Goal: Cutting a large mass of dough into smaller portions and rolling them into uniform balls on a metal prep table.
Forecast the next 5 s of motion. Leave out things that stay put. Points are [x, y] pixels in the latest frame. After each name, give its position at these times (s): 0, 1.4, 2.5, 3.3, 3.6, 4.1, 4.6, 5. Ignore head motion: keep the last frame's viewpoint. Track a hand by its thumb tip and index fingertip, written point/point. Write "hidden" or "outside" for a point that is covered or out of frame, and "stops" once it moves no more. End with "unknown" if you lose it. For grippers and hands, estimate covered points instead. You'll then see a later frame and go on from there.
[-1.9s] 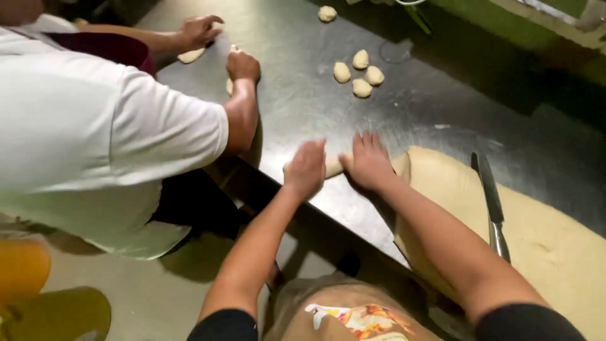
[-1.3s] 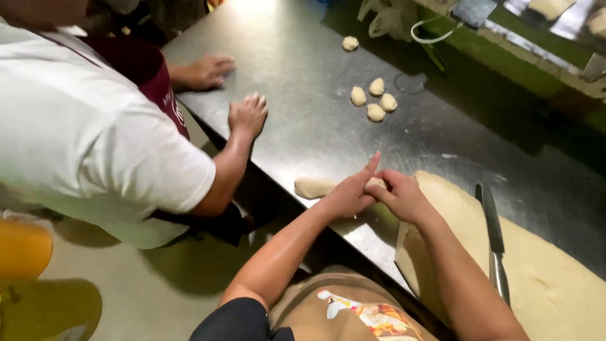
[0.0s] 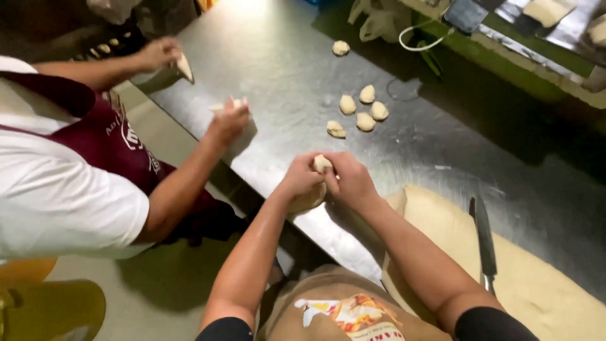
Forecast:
short dough log: [314, 188] [316, 193] [280, 185] [275, 186] [277, 169] [302, 167] [283, 161] [303, 160]
small dough ball: [322, 164] [355, 135] stops
left hand: [325, 176]/[329, 154] [317, 174]/[314, 175] [300, 156]/[285, 155] [316, 163]/[312, 168] [292, 176]/[273, 161] [313, 182]/[311, 173] [289, 160]/[277, 164] [300, 162]/[292, 122]
right hand: [325, 168]/[320, 156] [319, 179]/[327, 190] [273, 202]/[281, 202] [295, 151]/[307, 167] [279, 160]/[285, 152] [311, 157]/[306, 155] [291, 213]/[290, 210] [301, 152]/[298, 146]

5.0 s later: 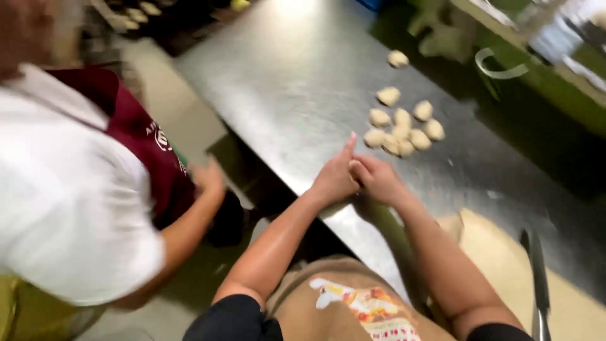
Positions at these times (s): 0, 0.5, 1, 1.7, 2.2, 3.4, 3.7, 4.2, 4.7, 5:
large kitchen knife: [539, 281] [539, 281] [539, 281] [539, 281] [545, 279] [495, 213] [480, 269] outside outside outside
short dough log: [354, 174] [362, 175] [371, 176] [326, 212] [295, 236] hidden hidden hidden hidden hidden
tapered dough strip: hidden hidden hidden hidden hidden [434, 258] [428, 266] [385, 265] [380, 229] [575, 200]
left hand: [355, 177]/[350, 134] [372, 174]/[363, 173] [383, 191]/[360, 145] [349, 186]/[334, 185] [316, 245]/[288, 240] [453, 242]/[459, 229] [432, 251]/[450, 243] [375, 281]/[386, 264] [450, 285]/[477, 264] outside
right hand: [350, 164]/[346, 157] [372, 194]/[367, 197] [366, 178]/[358, 171] [366, 150]/[361, 147] [520, 299]/[531, 305] [503, 233]/[480, 259] [479, 296]/[475, 305] outside outside outside

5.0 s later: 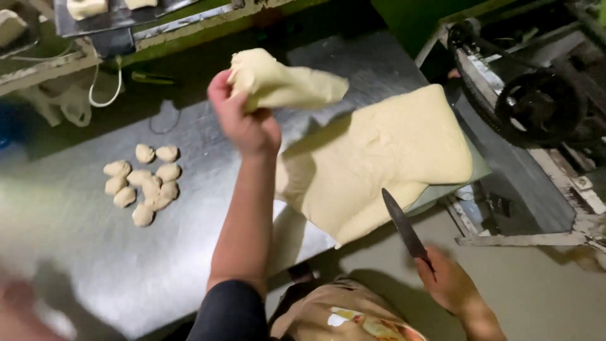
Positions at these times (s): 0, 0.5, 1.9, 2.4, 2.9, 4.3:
large kitchen knife: [405, 227] [333, 191] [433, 284] [422, 135] [443, 138] [382, 218]
tapered dough strip: [282, 83] [295, 72] stops
thick dough strip: hidden hidden hidden hidden [398, 23] [354, 77]
left hand: [249, 97]/[231, 78] [288, 181]/[264, 172] unknown
right hand: [419, 262]/[420, 263] [357, 223]/[361, 220] [439, 315]/[439, 312] [431, 167]/[450, 187] [451, 176]/[440, 165] [405, 233]/[404, 226]

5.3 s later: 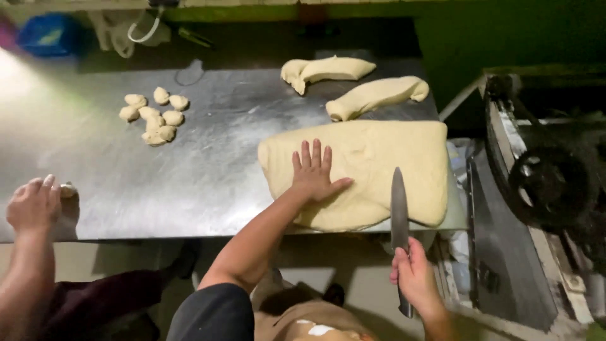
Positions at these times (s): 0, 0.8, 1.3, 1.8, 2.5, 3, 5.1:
large kitchen knife: [400, 223] [221, 125] [284, 208] [352, 240] [262, 162] [361, 259] [377, 239]
thin dough strip: hidden [296, 191] [273, 208] [202, 88] [232, 96] stops
folded dough strip: hidden hidden hidden hidden [306, 201] [242, 196] hidden
left hand: [352, 180]/[328, 146] [282, 178]/[274, 163] [245, 206]/[243, 193] [191, 75]/[163, 31] [289, 198]/[287, 186] [233, 211]/[208, 191] unknown
right hand: [400, 250]/[399, 241] [268, 165]/[265, 140] [328, 263]/[318, 227] [376, 281]/[374, 253] [309, 194]/[292, 171] [402, 306]/[380, 273] [398, 282]/[393, 250]

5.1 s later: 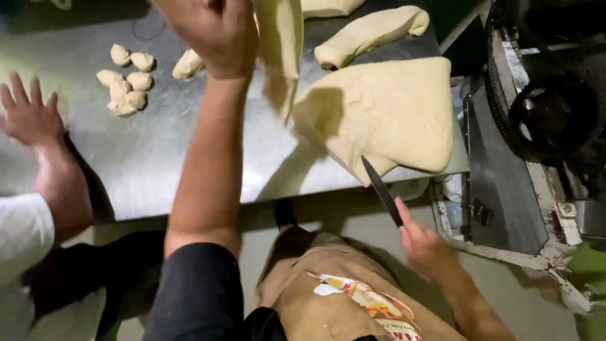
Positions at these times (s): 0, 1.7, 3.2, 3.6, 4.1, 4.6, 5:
large kitchen knife: [383, 192] [370, 99] stops
long dough log: hidden [115, 136] [200, 146] [189, 175] [181, 144] [180, 178] [140, 190]
right hand: [404, 231]/[398, 200] [345, 125]/[346, 100] [182, 139]/[175, 119] [204, 186]/[200, 158] [182, 145]/[193, 115] [238, 159]/[233, 148] [159, 150]/[154, 133]

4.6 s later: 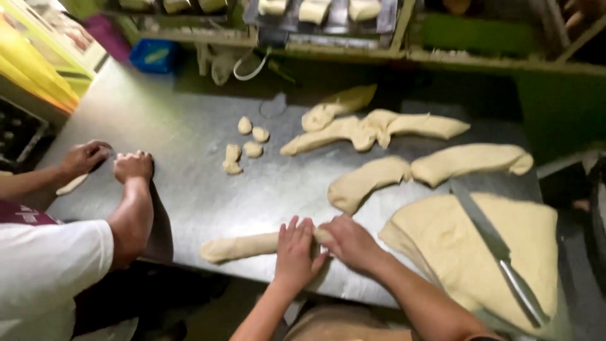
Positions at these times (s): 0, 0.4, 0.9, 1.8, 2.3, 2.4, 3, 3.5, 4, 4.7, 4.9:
long dough log: [267, 244] [239, 252] [219, 256] [241, 235] [215, 247] [221, 245] [232, 239] [236, 243] [225, 241] [229, 207] [228, 219]
left hand: [323, 253]/[311, 225] [294, 220]/[291, 221] [244, 224]/[249, 229] [269, 230]/[225, 174] [247, 200]/[254, 205] [244, 209]/[246, 212] [245, 212]/[216, 180] [244, 214]/[236, 217] [242, 230]/[229, 201] [246, 209]/[220, 194] [243, 218]/[221, 190]
right hand: [323, 243]/[320, 231] [275, 228]/[275, 211] [220, 227]/[248, 229] [254, 210]/[246, 210] [224, 205]/[251, 207] [221, 218]/[247, 220] [240, 208]/[235, 203] [235, 239]/[252, 242] [225, 221]/[221, 218] [225, 168]/[225, 149] [232, 214]/[225, 209]

